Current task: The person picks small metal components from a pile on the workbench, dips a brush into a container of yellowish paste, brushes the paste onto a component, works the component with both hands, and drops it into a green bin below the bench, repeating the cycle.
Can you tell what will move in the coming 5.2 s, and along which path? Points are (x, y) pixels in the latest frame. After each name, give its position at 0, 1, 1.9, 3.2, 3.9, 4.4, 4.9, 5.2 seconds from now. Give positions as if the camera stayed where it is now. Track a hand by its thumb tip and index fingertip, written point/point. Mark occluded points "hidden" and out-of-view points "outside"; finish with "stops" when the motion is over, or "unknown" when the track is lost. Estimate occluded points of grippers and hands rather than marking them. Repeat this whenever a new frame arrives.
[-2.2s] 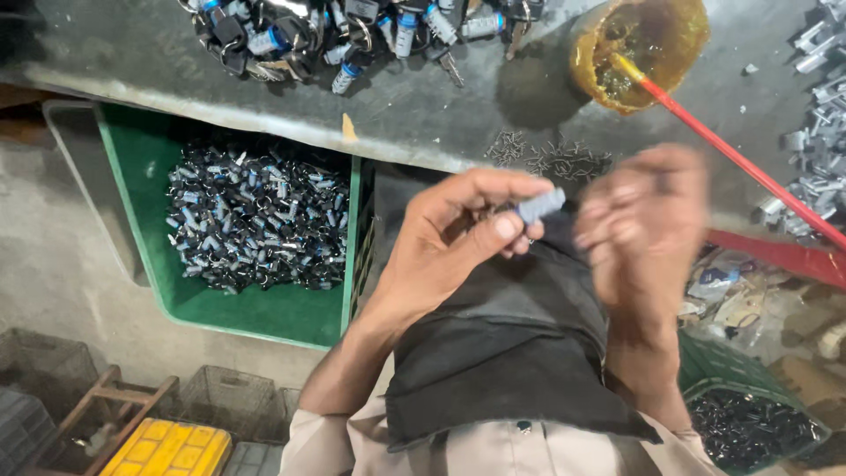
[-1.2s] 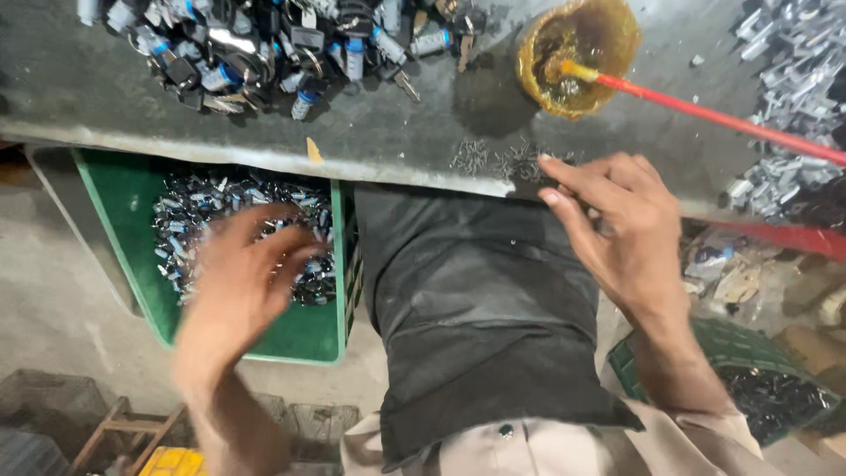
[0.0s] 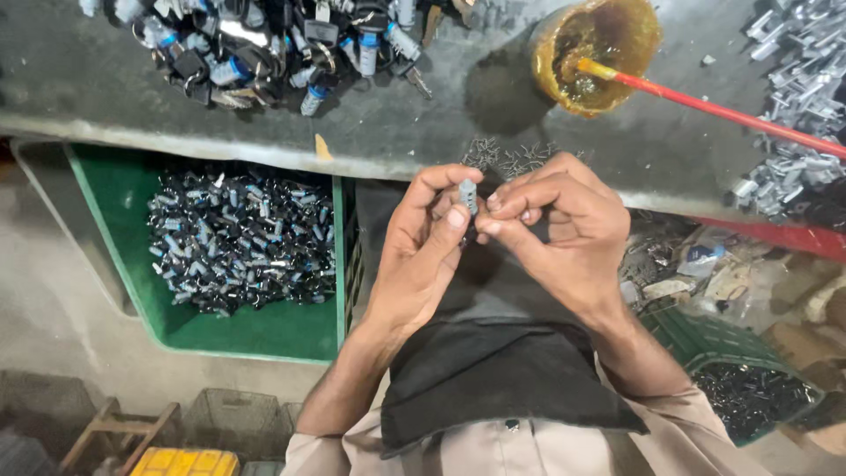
red-handled brush: (718, 111) (731, 120) (707, 129) stops
grey lock cylinder with key: (468, 200) (530, 136) hidden hidden hidden hidden hidden hidden
grey lock cylinder with key: hidden hidden hidden (307, 195) (384, 209) (462, 196) (473, 208) (490, 186)
left hand: (462, 215)/(474, 181) (505, 150)/(520, 135) (330, 213)/(309, 211) (275, 192)/(334, 191) (390, 212)/(401, 187) (455, 213)/(463, 184) (460, 218)/(476, 197) (472, 214)/(482, 184)
right hand: (490, 219)/(506, 207) (705, 140)/(728, 116) (557, 164)/(569, 140) (453, 186)/(457, 140) (446, 197)/(443, 153) (477, 212)/(491, 197) (481, 224)/(502, 197) (635, 169)/(683, 124)

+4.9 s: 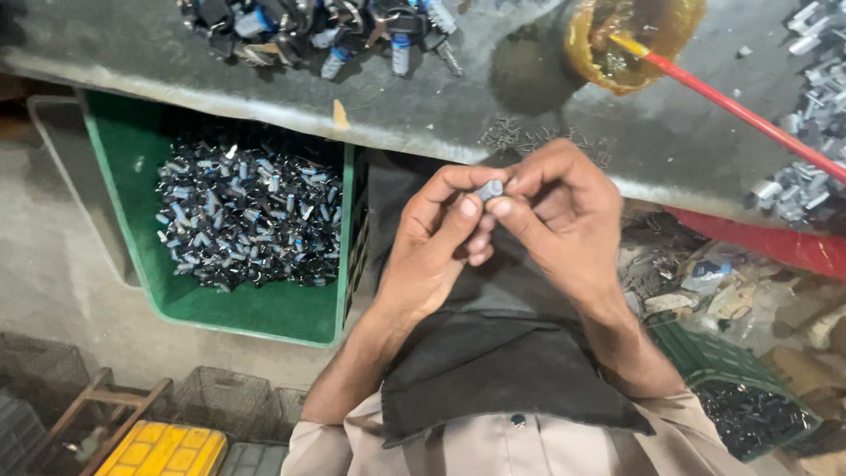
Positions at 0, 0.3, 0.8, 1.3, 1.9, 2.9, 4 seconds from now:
red-handled brush: (738, 111) (738, 111) (790, 124) (761, 100) stops
grey lock cylinder with key: (489, 192) (511, 167) (569, 85) (401, 214) hidden hidden hidden
left hand: (475, 200)/(493, 181) (490, 193)/(501, 165) (534, 91)/(561, 86) (389, 211)/(412, 194) (422, 194)/(417, 179) (483, 171)/(485, 184) (455, 36)/(441, 4)
right hand: (496, 209)/(520, 183) (661, 162)/(715, 119) (839, 133)/(817, 130) (568, 190)/(568, 162) (482, 186)/(475, 143) (499, 188)/(507, 173) (516, 206)/(528, 213)

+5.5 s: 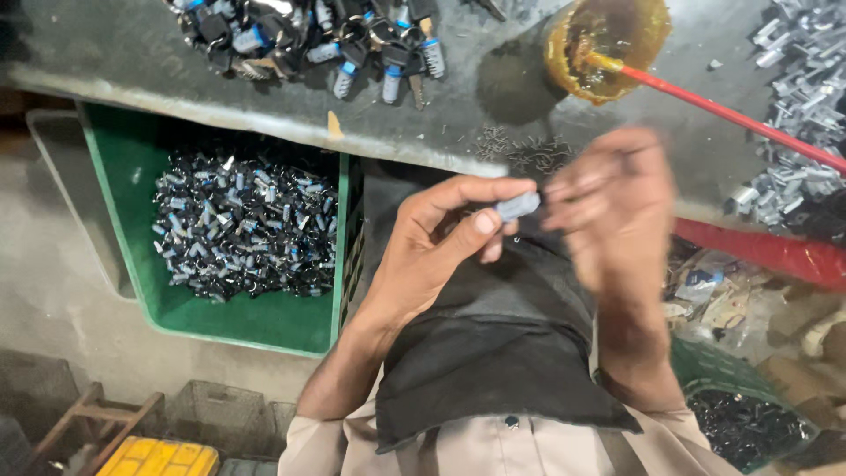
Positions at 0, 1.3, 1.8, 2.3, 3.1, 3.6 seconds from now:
grey lock cylinder with key: hidden hidden hidden hidden (433, 170) (500, 189)
left hand: (493, 217)/(517, 189) (280, 226)/(278, 208) unknown
right hand: (570, 187)/(611, 139) (474, 195)/(471, 153) (435, 184)/(431, 130) (444, 182)/(446, 170) (509, 201)/(519, 196) (516, 205)/(531, 192)

